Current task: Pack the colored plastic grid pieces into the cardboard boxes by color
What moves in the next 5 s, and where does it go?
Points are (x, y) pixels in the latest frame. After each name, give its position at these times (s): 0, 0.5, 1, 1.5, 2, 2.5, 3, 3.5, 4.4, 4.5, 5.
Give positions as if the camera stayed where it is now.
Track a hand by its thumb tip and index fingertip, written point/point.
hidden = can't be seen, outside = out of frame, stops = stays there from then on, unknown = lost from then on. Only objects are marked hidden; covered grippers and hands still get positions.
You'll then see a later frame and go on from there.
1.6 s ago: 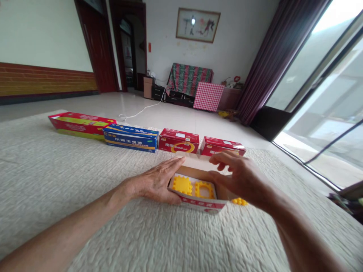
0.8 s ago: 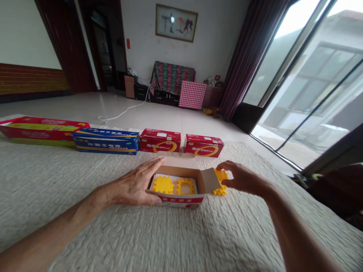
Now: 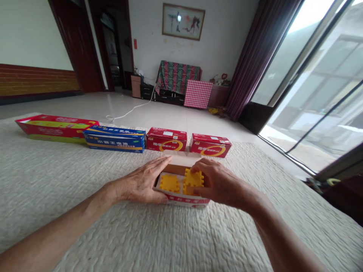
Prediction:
solid yellow grid piece: (194, 178) (189, 186) stops
solid yellow grid piece: hidden (229, 182) (229, 180) (184, 174) (168, 182) stops
hollow yellow grid piece: hidden hidden hidden hidden hidden (228, 183) (228, 182) (229, 181) (229, 173) (235, 164) (193, 178)
right hand: (197, 188)/(193, 176) (233, 177)/(223, 167) (231, 184)/(223, 175) (186, 182)/(181, 170) (199, 164)/(197, 159) (231, 188)/(222, 177) (226, 187)/(222, 181) (225, 187)/(222, 181) (232, 178)/(229, 173) (234, 170)/(232, 163) (200, 188)/(196, 180)

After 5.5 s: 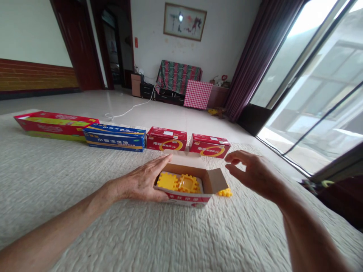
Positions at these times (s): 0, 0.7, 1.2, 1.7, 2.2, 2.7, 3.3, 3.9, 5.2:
hollow square yellow grid piece: hidden (227, 177) (184, 173) (167, 180) stops
solid yellow grid piece: hidden hidden hidden (220, 192) (224, 191) (227, 184) (191, 177) (187, 184) hidden
hollow square yellow grid piece: hidden hidden hidden hidden hidden (224, 194) (224, 193) (223, 192) (185, 182)
right hand: (227, 167)/(223, 163) (230, 184)/(225, 172) (190, 182)/(186, 169) (203, 167)/(202, 162) (228, 195)/(217, 178) (227, 186)/(222, 179) (198, 184)/(192, 173) (229, 193)/(222, 181) (195, 172)/(195, 154)

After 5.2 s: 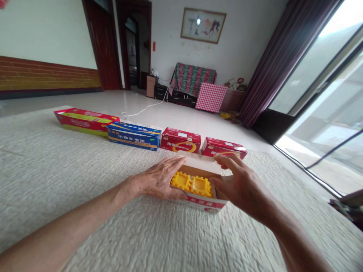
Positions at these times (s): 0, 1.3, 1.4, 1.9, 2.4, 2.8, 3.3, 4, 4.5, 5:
red and white cardboard box: (196, 188) (196, 191) (195, 191) (206, 229) outside outside outside outside outside outside
hollow square yellow grid piece: (201, 185) (199, 189) (199, 189) (207, 229) outside hidden hidden hidden hidden hidden
left hand: (185, 198)/(188, 159) (174, 174)/(174, 172) (175, 174)/(175, 172) (178, 208)/(175, 184) (182, 237)/(181, 202) (178, 231)/(185, 206) (171, 248)/(180, 209) (181, 248)/(185, 210) (178, 250)/(185, 215) (180, 256)/(188, 219)
right hand: (212, 176)/(212, 159) (229, 192)/(216, 184) (227, 191)/(218, 180) (243, 230)/(234, 196) outside/(251, 237) outside/(262, 234) outside/(258, 263) outside/(257, 261) outside/(256, 264) outside/(255, 262)

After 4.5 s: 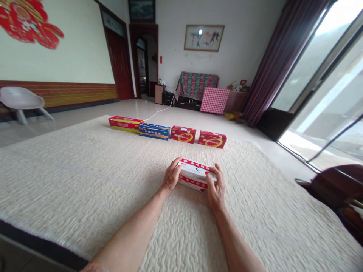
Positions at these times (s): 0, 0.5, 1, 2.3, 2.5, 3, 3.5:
left hand: (179, 165)/(183, 158) (180, 167)/(184, 159) (184, 168)/(183, 158) (184, 166)/(182, 155) (184, 165)/(181, 155) (182, 164)/(179, 154) (186, 167)/(181, 153)
right hand: (209, 175)/(209, 170) (208, 177)/(209, 169) (208, 175)/(214, 165) (210, 175)/(216, 164) (209, 175)/(214, 163) (205, 174)/(212, 162) (207, 173)/(212, 162)

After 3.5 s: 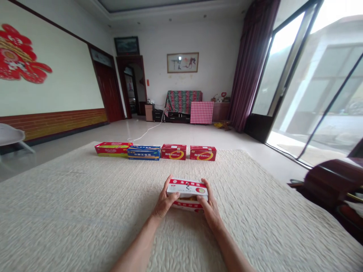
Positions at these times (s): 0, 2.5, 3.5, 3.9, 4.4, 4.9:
red and white cardboard box: (188, 193) (184, 186) (181, 184) (181, 184) (182, 186) (179, 186)
left hand: (177, 191)/(171, 176) (173, 182)/(170, 171) (172, 183)/(169, 169) (171, 183)/(168, 169) (172, 182)/(168, 168) (161, 173)/(159, 167)
right hand: (199, 195)/(203, 180) (198, 185)/(196, 178) (193, 182)/(190, 178) (193, 181)/(190, 178) (199, 168)/(202, 168) (186, 182)/(197, 177)

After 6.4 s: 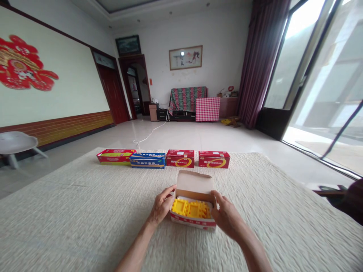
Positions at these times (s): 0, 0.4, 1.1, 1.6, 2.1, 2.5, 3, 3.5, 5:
red and white cardboard box: (193, 209) (193, 210) (179, 190) (177, 187) (175, 186) (179, 186) (176, 178) (173, 177) (176, 162)
hollow square yellow grid piece: (179, 206) (180, 207) (169, 190) hidden hidden hidden hidden hidden hidden
hollow square yellow grid piece: (193, 210) (194, 211) (180, 196) hidden hidden hidden hidden hidden hidden
left hand: (173, 196)/(177, 186) (172, 198)/(178, 187) (161, 191)/(162, 178) (159, 190)/(157, 182) (158, 189)/(154, 183) (160, 189)/(160, 186) (157, 183)/(157, 180) (162, 191)/(158, 179) (161, 162)/(159, 157)
right hand: (217, 208)/(210, 193) (216, 208)/(210, 195) (196, 206)/(196, 187) (191, 207)/(191, 190) (190, 205)/(190, 191) (197, 197)/(197, 189) (192, 190)/(192, 184) (188, 183)/(190, 177) (189, 165)/(190, 162)

